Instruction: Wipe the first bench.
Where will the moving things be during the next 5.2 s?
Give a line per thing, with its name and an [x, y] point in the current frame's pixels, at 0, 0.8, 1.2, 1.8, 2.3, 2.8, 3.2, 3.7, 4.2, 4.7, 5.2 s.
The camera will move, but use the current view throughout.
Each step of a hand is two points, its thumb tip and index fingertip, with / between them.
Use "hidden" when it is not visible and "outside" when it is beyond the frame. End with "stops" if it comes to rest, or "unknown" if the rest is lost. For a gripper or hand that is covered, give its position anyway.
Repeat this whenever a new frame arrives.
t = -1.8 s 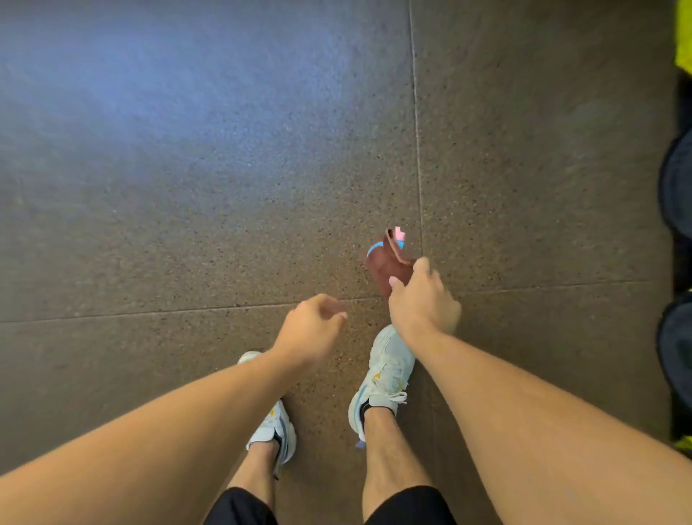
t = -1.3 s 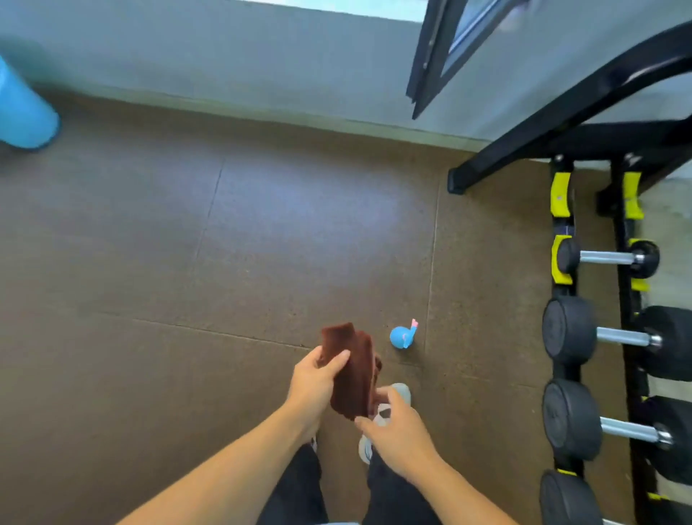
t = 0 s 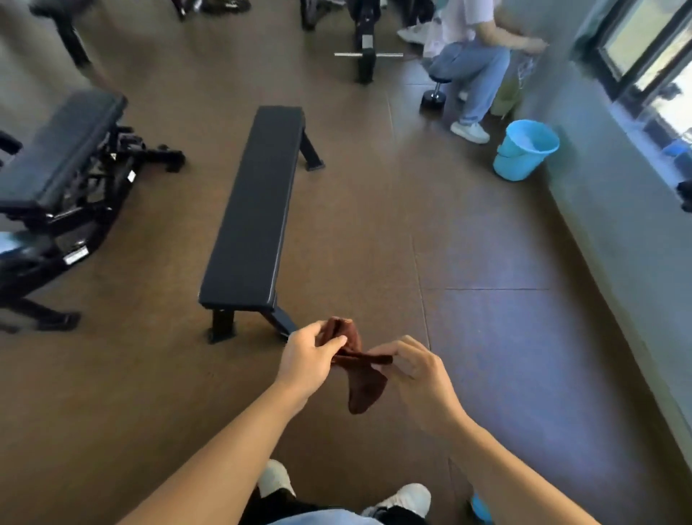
brown towel: [357, 366] [237, 301] [250, 232] [197, 200] [184, 212] [234, 265] [238, 277] [221, 284] [221, 262] [227, 248] [229, 250]
left hand: [344, 334]/[344, 325] [221, 275]/[234, 278] [235, 230]/[241, 216] [180, 216]/[172, 216] [187, 239]/[177, 237] [245, 278]/[238, 280] [218, 297]/[206, 307] [215, 300]/[204, 309] [217, 284]/[204, 300] [234, 269]/[205, 299] [237, 270]/[205, 298]
right hand: [377, 367]/[367, 358] [231, 285]/[228, 273] [253, 219]/[252, 211] [210, 180]/[212, 176] [214, 206]/[206, 199] [245, 252]/[238, 249] [230, 291]/[218, 282] [215, 295]/[202, 291] [209, 266]/[202, 259] [216, 253]/[210, 246] [222, 256]/[212, 254]

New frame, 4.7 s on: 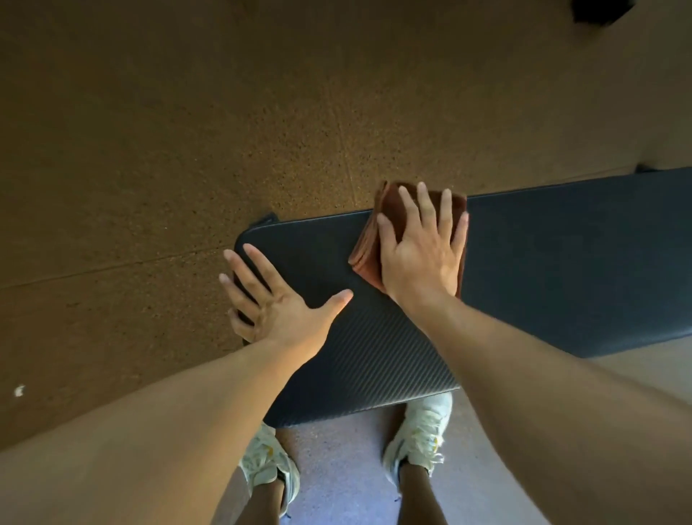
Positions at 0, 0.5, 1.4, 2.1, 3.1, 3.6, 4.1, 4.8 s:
brown towel: [411, 238] [405, 246] [340, 408] [451, 346] [486, 232] [485, 235] [490, 304] [374, 283]
left hand: [351, 288]/[243, 246] [351, 292]/[242, 247] [204, 419]/[164, 401] [348, 365]/[336, 320] [464, 376]/[381, 275] [470, 377]/[387, 276] [467, 376]/[384, 277] [387, 479]/[325, 461]
right hand: [384, 218]/[406, 188] [379, 241]/[383, 203] [330, 449]/[298, 415] [438, 360]/[444, 314] [472, 221]/[481, 187] [478, 224]/[479, 188] [480, 311]/[463, 274] [346, 299]/[344, 245]

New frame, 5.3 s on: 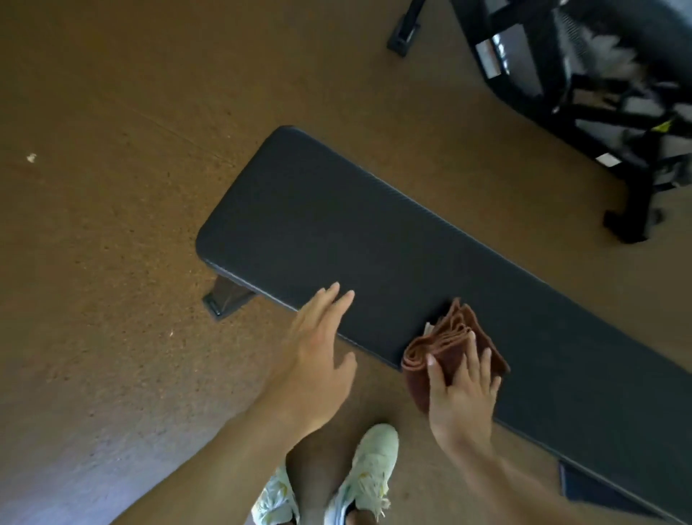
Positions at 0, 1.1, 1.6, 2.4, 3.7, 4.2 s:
brown towel: [452, 353] [520, 315] [534, 298] [521, 387] [588, 410] [590, 432]
left hand: [351, 340]/[348, 276] [450, 358]/[458, 286] [466, 379]/[453, 286] [481, 376]/[461, 298] [604, 371]/[570, 330] [572, 435]/[554, 332]
right hand: [433, 356]/[461, 332] [512, 320]/[522, 302] [532, 289]/[533, 278] [508, 402]/[504, 373] [581, 409]/[581, 379] [583, 459]/[581, 422]

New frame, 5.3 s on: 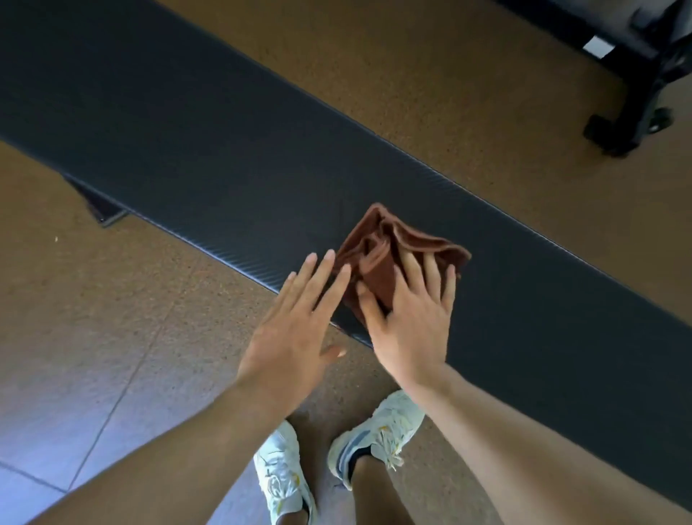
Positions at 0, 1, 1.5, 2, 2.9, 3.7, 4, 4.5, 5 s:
brown towel: [397, 262] [506, 259] [496, 322] [544, 395] [663, 351] outside outside outside outside
left hand: [344, 350]/[341, 261] [412, 410]/[439, 341] [457, 373]/[468, 303] [496, 410]/[492, 301] [649, 418]/[648, 343] outside outside outside outside
right hand: [365, 286]/[382, 256] [478, 229]/[514, 213] [463, 335]/[480, 294] [523, 415]/[522, 380] [651, 346]/[658, 321] outside outside outside outside

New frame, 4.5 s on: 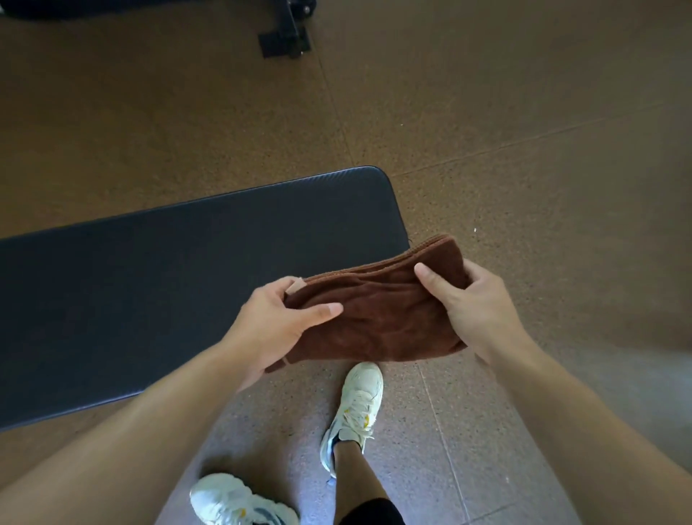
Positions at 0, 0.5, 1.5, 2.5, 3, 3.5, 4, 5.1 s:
brown towel: [373, 311] [345, 282] [360, 215] [291, 266] [262, 283] [405, 238] [346, 275] [227, 274]
left hand: [344, 304]/[329, 297] [290, 263]/[275, 236] [299, 294]/[272, 245] [221, 307]/[229, 277] [263, 321]/[253, 286] [283, 248]/[273, 241] [257, 318]/[229, 221] [124, 324]/[103, 260]
right hand: [414, 265]/[418, 270] [331, 321]/[331, 308] [328, 225]/[332, 185] [305, 231]/[291, 231] [259, 282]/[244, 278] [447, 212]/[445, 201] [288, 323]/[312, 282] [193, 249]/[241, 218]

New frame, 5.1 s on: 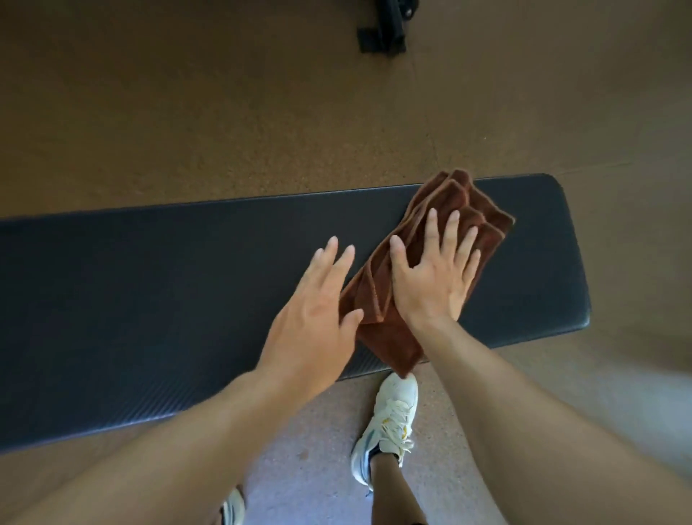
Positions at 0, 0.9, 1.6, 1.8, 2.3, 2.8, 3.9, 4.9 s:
brown towel: [424, 265] [547, 271] [505, 279] [350, 279] [83, 321] [407, 284] outside [194, 316]
left hand: [363, 307]/[351, 238] [472, 325]/[467, 230] [381, 311]/[374, 249] [225, 317]/[207, 255] [23, 360]/outside [268, 405]/[254, 272] outside outside
right hand: [399, 237]/[438, 211] [578, 232]/[579, 226] [481, 267]/[512, 248] [319, 269]/[350, 233] [53, 334]/[54, 284] [396, 278]/[406, 241] outside [171, 306]/[215, 275]

